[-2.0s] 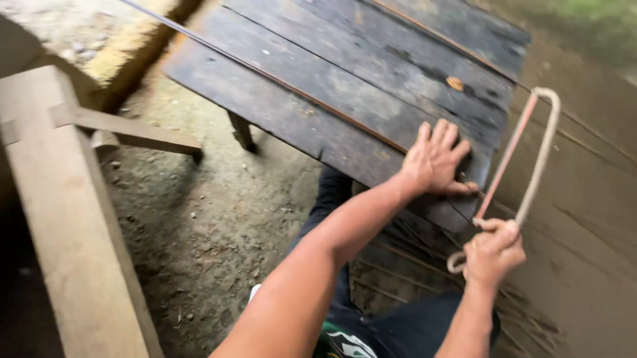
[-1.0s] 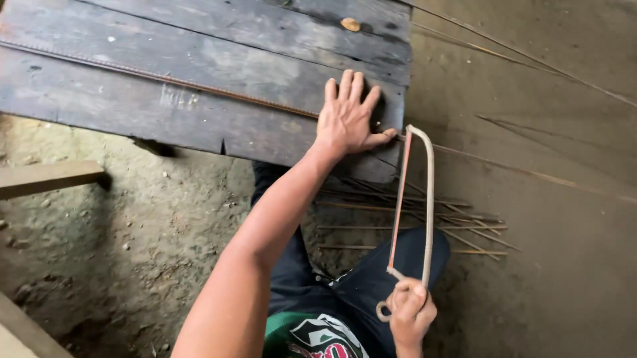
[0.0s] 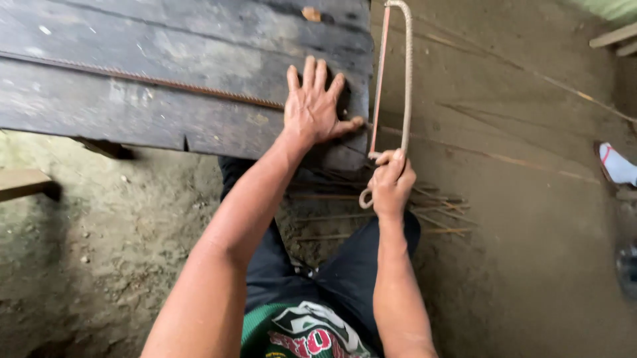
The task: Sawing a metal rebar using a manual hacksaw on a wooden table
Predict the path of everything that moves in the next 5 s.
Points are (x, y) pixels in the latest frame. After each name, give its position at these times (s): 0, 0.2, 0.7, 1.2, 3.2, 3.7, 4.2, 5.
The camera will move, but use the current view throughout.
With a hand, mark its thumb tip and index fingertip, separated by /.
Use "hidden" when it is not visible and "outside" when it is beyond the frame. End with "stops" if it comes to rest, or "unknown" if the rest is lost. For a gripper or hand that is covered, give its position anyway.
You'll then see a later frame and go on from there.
hacksaw with bent rebar frame: (394, 94) (383, 188) (387, 116) (399, 77) (398, 86) (394, 121) (385, 187) (395, 109)
right hand: (399, 158)/(379, 171) (386, 252)/(365, 263) (393, 191)/(373, 198) (398, 156)/(381, 163) (408, 144)/(387, 157) (399, 196)/(390, 204) (381, 251)/(373, 256) (388, 194)/(385, 201)

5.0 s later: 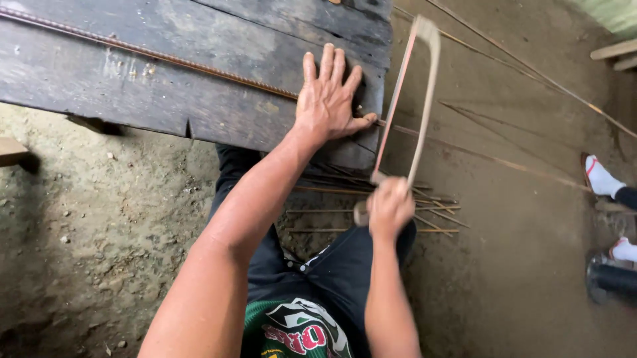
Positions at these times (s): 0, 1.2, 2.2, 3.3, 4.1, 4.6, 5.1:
hacksaw with bent rebar frame: (409, 112) (403, 131) (387, 196) (394, 199) (400, 174) (399, 172) (405, 131)
left hand: (376, 120)/(358, 70) (377, 120)/(359, 70) (383, 115)/(358, 100) (354, 90)/(354, 62) (351, 87)/(351, 55) (350, 81)/(347, 50) (346, 77)/(344, 48)
right hand: (392, 199)/(388, 205) (386, 209)/(390, 204) (385, 265)/(370, 264) (405, 267)/(386, 275) (404, 230)/(386, 244) (399, 238)/(383, 249) (399, 203)/(398, 203)

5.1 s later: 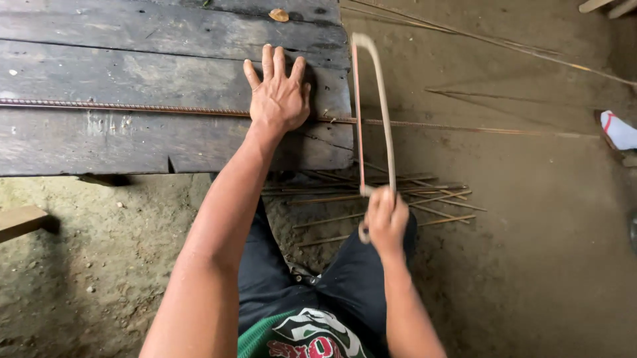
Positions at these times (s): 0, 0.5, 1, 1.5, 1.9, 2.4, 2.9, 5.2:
hacksaw with bent rebar frame: (372, 124) (376, 81) (373, 98) (371, 169) (376, 71) (381, 75) (372, 162) (369, 105)
right hand: (381, 195)/(381, 195) (390, 139)/(374, 155) (384, 173)/(367, 180) (378, 230)/(367, 246) (381, 151)/(365, 153) (379, 168)/(361, 170) (377, 240)/(364, 258) (383, 195)/(380, 195)

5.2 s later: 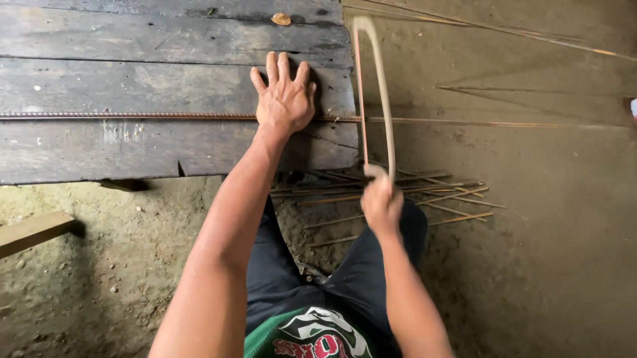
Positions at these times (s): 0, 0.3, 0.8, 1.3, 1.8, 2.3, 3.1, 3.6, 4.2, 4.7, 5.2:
hacksaw with bent rebar frame: (374, 104) (377, 121) (374, 83) (377, 83) (389, 173) (385, 155) (394, 178) (387, 166) (382, 56) (379, 79) (375, 57)
right hand: (392, 195)/(389, 195) (398, 212)/(385, 203) (389, 172)/(384, 170) (392, 177)/(374, 168) (404, 257)/(398, 260) (399, 233)/(381, 226) (408, 263)/(397, 258) (409, 252)/(392, 253) (381, 138)/(370, 160) (378, 131)/(364, 139) (375, 128)/(360, 145)

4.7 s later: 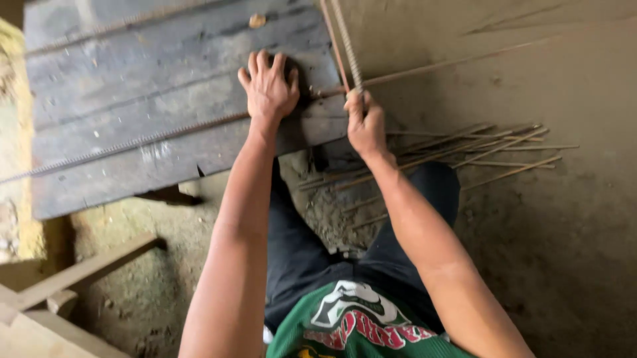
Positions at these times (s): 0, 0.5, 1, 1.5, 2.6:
hacksaw with bent rebar frame: (342, 45) (330, 26) (342, 24) (362, 98) (377, 160)
left hand: (296, 74)/(284, 64) (294, 75)/(284, 63) (293, 73)/(283, 61) (290, 76)/(282, 63) (312, 105)/(296, 103)
right hand: (355, 95)/(348, 107) (353, 93)/(347, 114) (371, 76)/(359, 106) (373, 165)/(373, 158) (389, 231)/(387, 244)

